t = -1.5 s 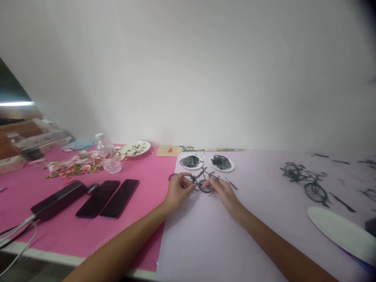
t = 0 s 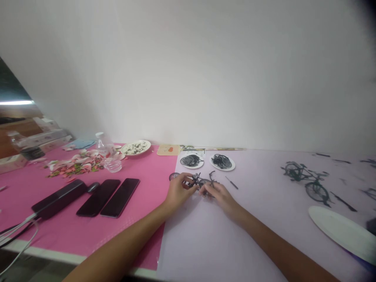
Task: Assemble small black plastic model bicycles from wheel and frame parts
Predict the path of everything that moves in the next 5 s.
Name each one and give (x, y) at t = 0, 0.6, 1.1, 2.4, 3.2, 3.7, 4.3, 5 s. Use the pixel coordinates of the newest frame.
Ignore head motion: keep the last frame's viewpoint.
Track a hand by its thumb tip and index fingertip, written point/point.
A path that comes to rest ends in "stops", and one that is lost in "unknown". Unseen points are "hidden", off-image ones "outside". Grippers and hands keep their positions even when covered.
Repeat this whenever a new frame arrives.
black model bicycle frame: (197, 182) (198, 181) (199, 181) (199, 182) (199, 183) (199, 182) (189, 165) (181, 171)
left hand: (198, 186)/(193, 176) (199, 187)/(194, 175) (199, 184)/(194, 174) (197, 178)/(197, 179) (197, 179)/(197, 185) (198, 180)/(196, 186) (182, 164)/(179, 168) (183, 173)/(182, 172)
right hand: (205, 183)/(202, 192) (207, 182)/(203, 191) (207, 182)/(204, 191) (207, 182)/(204, 193) (207, 182)/(204, 191) (208, 181)/(205, 186) (203, 188)/(202, 176) (199, 206)/(191, 198)

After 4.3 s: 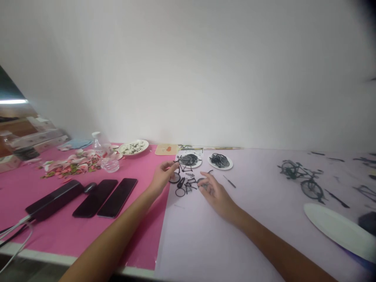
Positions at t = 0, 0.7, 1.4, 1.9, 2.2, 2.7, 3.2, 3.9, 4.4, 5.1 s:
black model bicycle frame: (187, 164) (179, 170) (180, 172) (181, 173) (182, 173) (182, 174) stops
left hand: (180, 163)/(178, 167) (181, 172)/(180, 171) (183, 174)/(182, 174) (184, 175)/(183, 175) (184, 176)/(183, 175) (185, 176)/(184, 175) stops
right hand: (201, 187)/(200, 175) (197, 205)/(189, 197) (196, 201)/(190, 193) (192, 205)/(186, 198) (196, 196)/(191, 195) (195, 201)/(189, 195) (196, 206)/(189, 188) (195, 206)/(189, 190) (192, 206)/(186, 191) (192, 201)/(186, 200)

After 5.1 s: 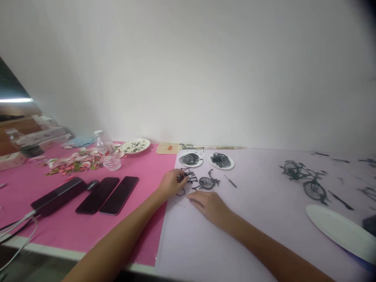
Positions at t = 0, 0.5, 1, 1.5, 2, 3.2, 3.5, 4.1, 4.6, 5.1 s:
black model bicycle frame: (183, 175) (184, 177) (186, 179) (188, 180) (195, 184) (196, 183) stops
left hand: (188, 177)/(186, 176) (189, 179)/(188, 177) (189, 181)/(190, 178) (193, 181)/(192, 178) (197, 187)/(199, 184) (199, 186)/(201, 183) (199, 187)/(200, 183) (202, 187)/(199, 185) stops
right hand: (192, 200)/(186, 199) (194, 198)/(187, 195) (199, 190)/(193, 184) (206, 183)/(205, 175) stops

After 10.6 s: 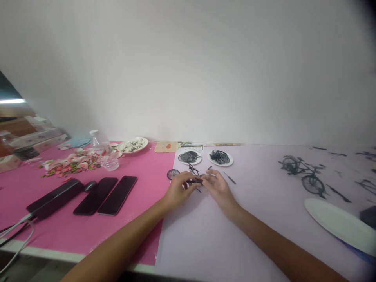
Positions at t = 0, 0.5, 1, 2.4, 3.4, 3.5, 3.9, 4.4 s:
right hand: (203, 179)/(208, 173) (203, 179)/(209, 174) (204, 177)/(211, 173) (205, 176)/(212, 171) (203, 178)/(214, 180) (203, 178)/(214, 181) (203, 179)/(210, 177) (203, 179)/(210, 179)

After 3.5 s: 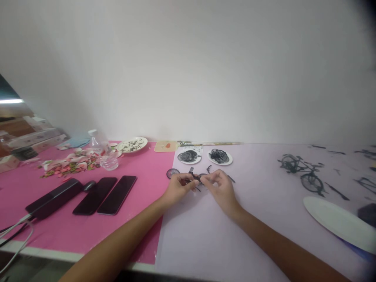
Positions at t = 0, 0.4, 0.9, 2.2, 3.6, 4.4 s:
small screwdriver: (231, 179) (231, 179) (231, 179) (230, 176) (208, 178) (207, 178)
right hand: (203, 177)/(213, 180) (202, 178)/(210, 176) (203, 178)/(210, 178) (230, 175)/(233, 179) (209, 175)/(206, 176) (209, 175)/(206, 176)

